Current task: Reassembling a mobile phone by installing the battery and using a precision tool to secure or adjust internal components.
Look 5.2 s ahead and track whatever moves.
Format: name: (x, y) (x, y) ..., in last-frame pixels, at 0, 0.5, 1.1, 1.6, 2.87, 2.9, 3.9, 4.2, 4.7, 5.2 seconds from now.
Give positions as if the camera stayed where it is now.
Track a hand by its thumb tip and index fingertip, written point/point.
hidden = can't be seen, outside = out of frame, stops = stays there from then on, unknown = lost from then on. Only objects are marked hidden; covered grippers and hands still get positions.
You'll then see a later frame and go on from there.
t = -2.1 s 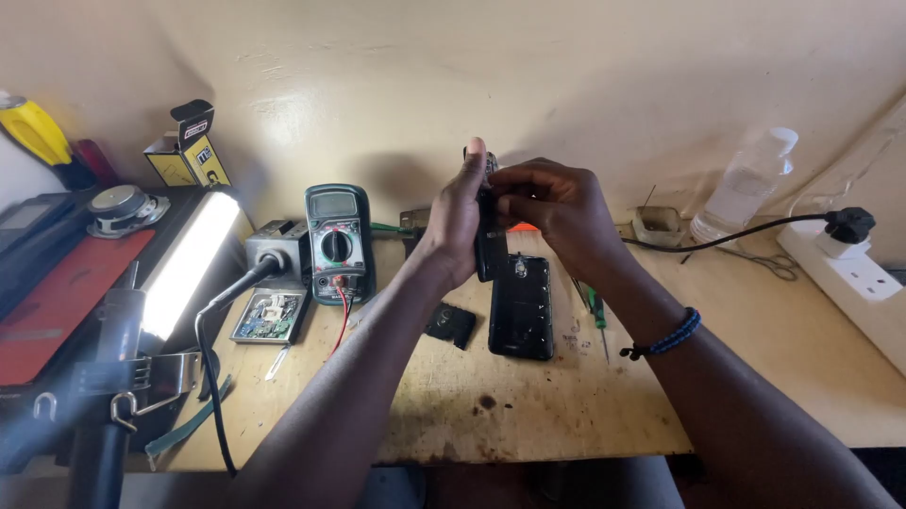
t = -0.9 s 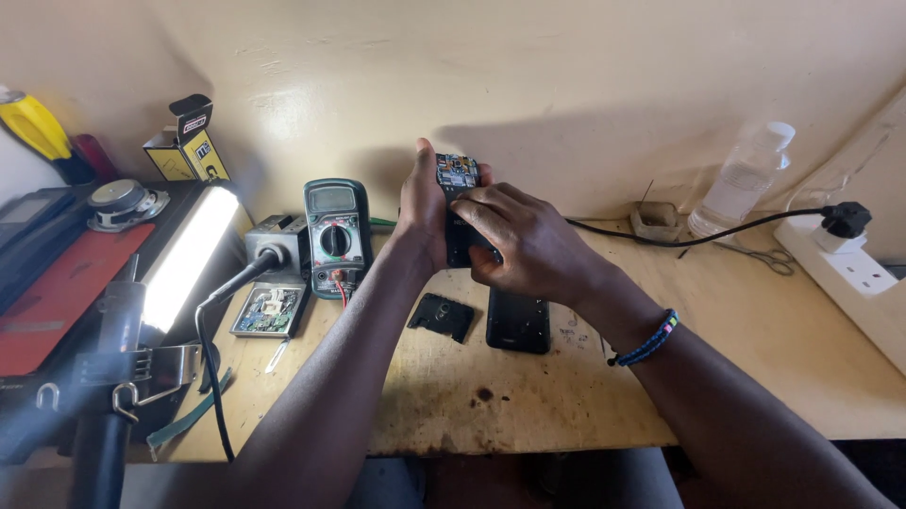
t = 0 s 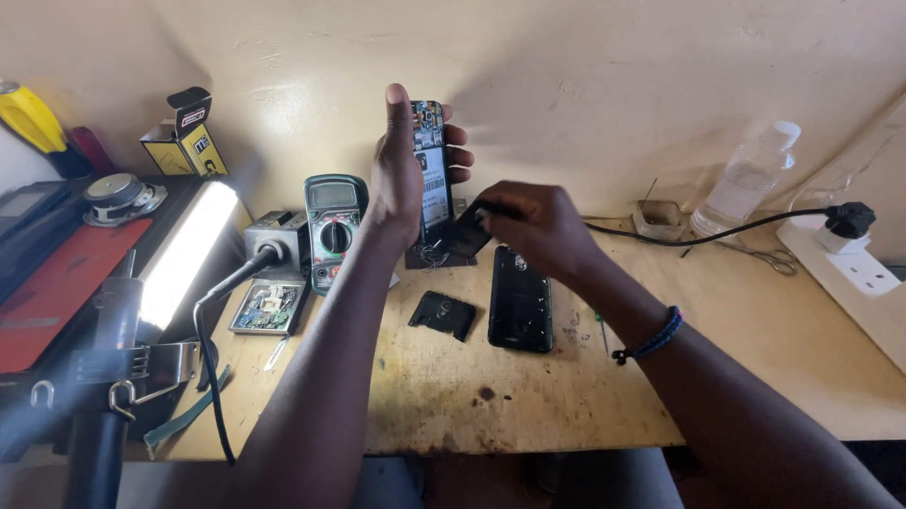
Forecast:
opened black smartphone body: (432, 173) (417, 161) (431, 175) (461, 204) (492, 252) (493, 252) (511, 222) (510, 217) stops
flat black phone battery: (470, 230) (436, 255) (456, 275) stops
small black motherboard cover: (443, 315) (443, 315) (441, 317) (501, 189) (566, 129) (574, 131) (560, 155) (566, 149) (563, 153) (587, 140)
left hand: (387, 92)/(454, 112) (363, 88)/(440, 95) (385, 97)/(463, 113) (425, 127)/(484, 145) (436, 137)/(530, 167) (436, 138)/(530, 167) (498, 146)/(547, 148) (489, 141)/(534, 134) (494, 145)/(539, 135) (486, 142)/(530, 136)
right hand: (484, 221)/(469, 217) (461, 257)/(455, 217) (444, 342)/(430, 297) (510, 226)/(496, 186) (571, 133)/(567, 116) (582, 127)/(575, 115) (508, 166)/(520, 159) (528, 167)/(527, 155) (520, 172)/(524, 158) (541, 166)/(556, 127)

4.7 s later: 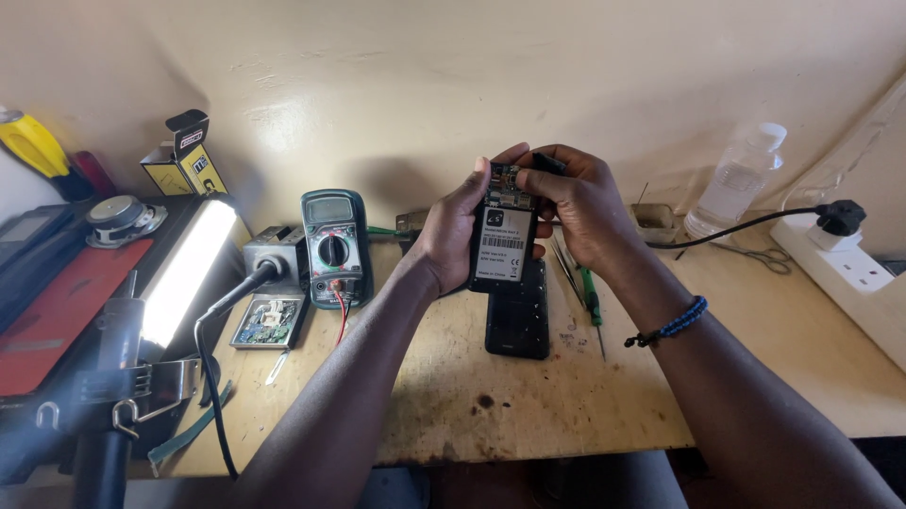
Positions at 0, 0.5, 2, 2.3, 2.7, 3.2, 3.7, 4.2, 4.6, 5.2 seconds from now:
opened black smartphone body: (504, 229) (502, 224) (504, 227) (497, 227) (499, 229) (500, 230) (495, 220) (495, 214) (488, 206) (498, 204)
small black motherboard cover: (548, 164) (572, 150) (569, 149) (528, 150) (501, 178) (509, 184) (500, 176) (499, 177) (492, 169) (502, 160)
left hand: (483, 157)/(527, 146) (476, 154)/(519, 147) (487, 159)/(534, 171) (463, 157)/(524, 177) (462, 154)/(524, 177) (485, 155)/(528, 175) (473, 152)/(500, 171) (500, 158)/(505, 148) (486, 156)/(486, 143) (506, 178)/(496, 165)
right hand: (509, 182)/(513, 168) (529, 177)/(543, 138) (543, 190)/(566, 131) (512, 176)/(531, 116) (495, 210)/(500, 141) (495, 217)/(500, 153) (511, 171)/(513, 160) (511, 176)/(512, 160) (493, 189)/(495, 172) (510, 181)/(523, 171)

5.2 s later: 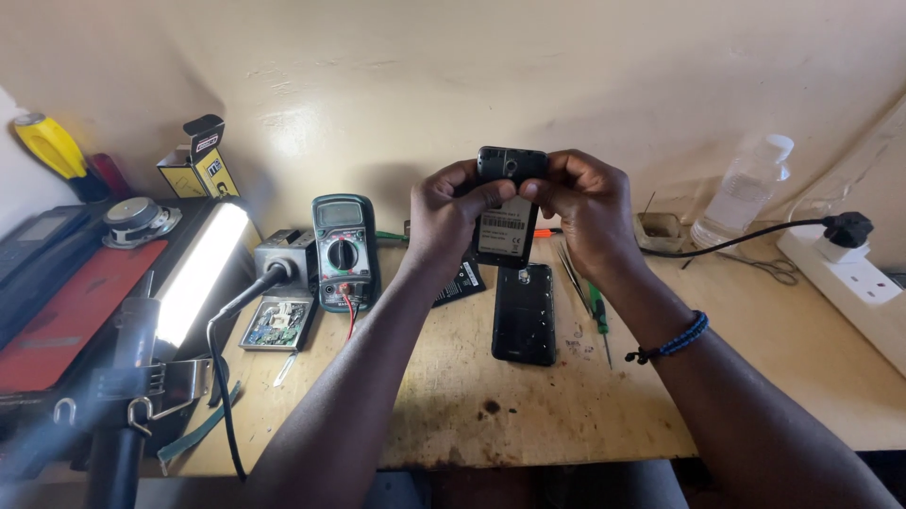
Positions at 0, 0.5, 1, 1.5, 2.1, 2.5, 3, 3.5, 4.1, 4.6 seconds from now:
opened black smartphone body: (507, 211) (502, 207) (503, 209) (501, 207) (512, 197) (506, 203) (523, 200) stops
small black motherboard cover: (511, 167) (503, 161) (502, 163) (501, 160) (514, 152) (507, 157) (523, 154) stops
left hand: (516, 185)/(505, 172) (512, 177)/(505, 169) (513, 187)/(506, 172) (510, 184)/(504, 170) (499, 167)/(501, 155) (487, 171)/(496, 160) (489, 177)/(505, 157) (498, 184)/(510, 163) (501, 186)/(506, 167) (506, 180)/(511, 161)
right hand: (519, 188)/(531, 178) (525, 182)/(516, 180) (527, 181)/(516, 181) (519, 183)/(506, 176) (538, 172)/(523, 163) (521, 181)/(512, 169) (521, 181)/(519, 167) (523, 183)/(521, 169) (519, 188)/(519, 170) (524, 179)/(521, 153)

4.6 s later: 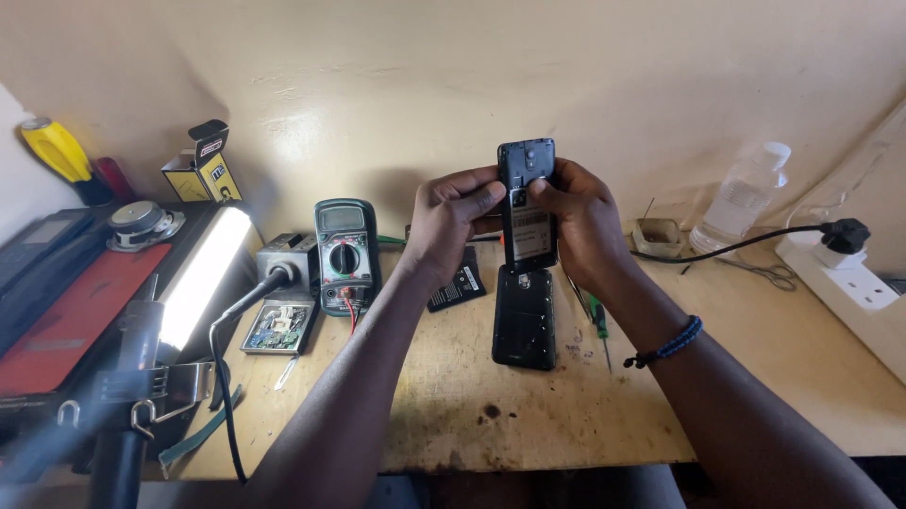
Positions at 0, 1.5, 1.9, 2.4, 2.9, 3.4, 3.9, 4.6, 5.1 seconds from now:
opened black smartphone body: (528, 206) (514, 210) (519, 208) (519, 212) (519, 216) (520, 220) (513, 213) (488, 197) (468, 196)
small black motherboard cover: (527, 161) (545, 188) (547, 185) (549, 186) (549, 185) (551, 184) (541, 201) (518, 228) (483, 239)
left hand: (507, 186)/(511, 167) (516, 195)/(518, 179) (509, 191)/(524, 167) (506, 200)/(532, 174) (513, 204)/(531, 171) (524, 206)/(536, 171) (500, 214)/(508, 158) (487, 165)/(455, 144) (486, 158)/(453, 144)
right hand: (524, 185)/(522, 159) (525, 190)/(523, 177) (528, 183)/(523, 161) (526, 190)/(532, 160) (526, 191)/(534, 159) (524, 185)/(535, 159) (517, 197)/(515, 185) (530, 187)/(516, 184) (498, 216)/(477, 202)

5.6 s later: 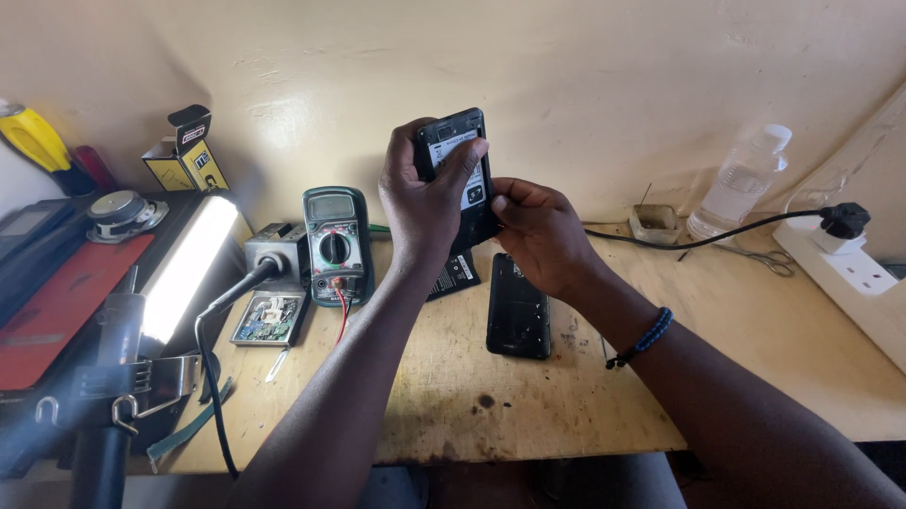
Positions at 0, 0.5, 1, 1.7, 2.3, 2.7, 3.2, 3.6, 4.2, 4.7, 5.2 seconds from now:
small black motherboard cover: (477, 226) (476, 227) (475, 228) (480, 228) (475, 227) (469, 226) (479, 225) (479, 225) (477, 226) (479, 227) (495, 217)
left hand: (479, 143)/(444, 127) (482, 153)/(467, 145) (482, 154)/(473, 146) (487, 153)/(482, 150) (478, 148)/(470, 145) (469, 141)/(461, 138) (480, 149)/(472, 140) (462, 138)/(478, 136) (453, 132)/(477, 132) (453, 135)/(479, 134) (503, 169)/(495, 130)
right hand: (489, 206)/(465, 186) (493, 205)/(475, 189) (488, 202)/(472, 187) (493, 200)/(486, 186) (485, 199)/(474, 179) (481, 209)/(468, 183) (489, 195)/(477, 181) (494, 196)/(479, 182) (490, 198)/(476, 185) (489, 196)/(479, 185) (509, 182)/(498, 172)

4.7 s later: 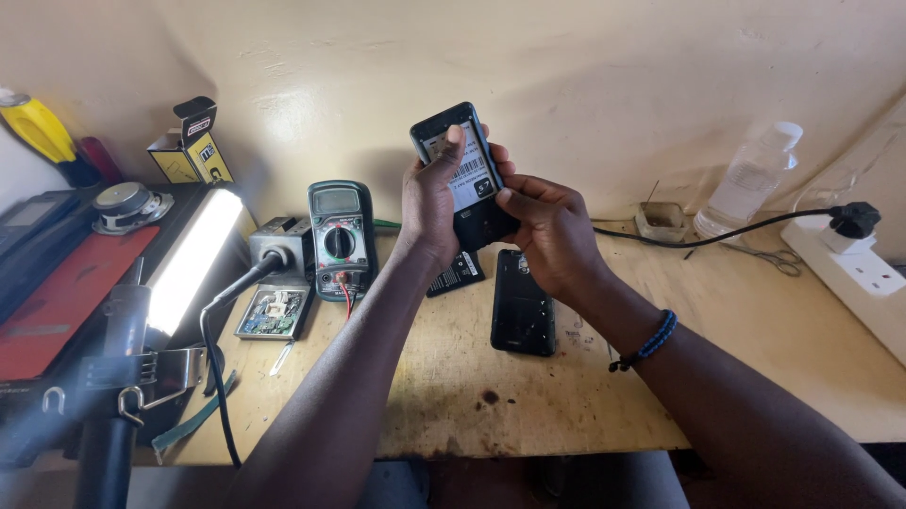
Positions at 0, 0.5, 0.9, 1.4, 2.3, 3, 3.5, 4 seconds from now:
opened black smartphone body: (463, 175) (480, 166) (485, 156) (475, 154) (470, 152) (500, 138) (511, 143) (521, 152)
small black motherboard cover: (484, 222) (500, 212) (505, 208) (494, 208) (487, 206) (502, 188) stops
left hand: (459, 129)/(486, 129) (510, 164)/(502, 124) (520, 182)/(505, 142) (511, 179)/(492, 142) (502, 177)/(485, 141) (515, 190)/(510, 143) (524, 195)/(528, 155) (518, 189)/(527, 151)
right hand: (495, 191)/(484, 180) (515, 177)/(504, 166) (518, 168)/(506, 157) (511, 178)/(496, 161) (507, 197)/(490, 159) (525, 188)/(513, 149) (518, 183)/(519, 159) (519, 182)/(523, 148)

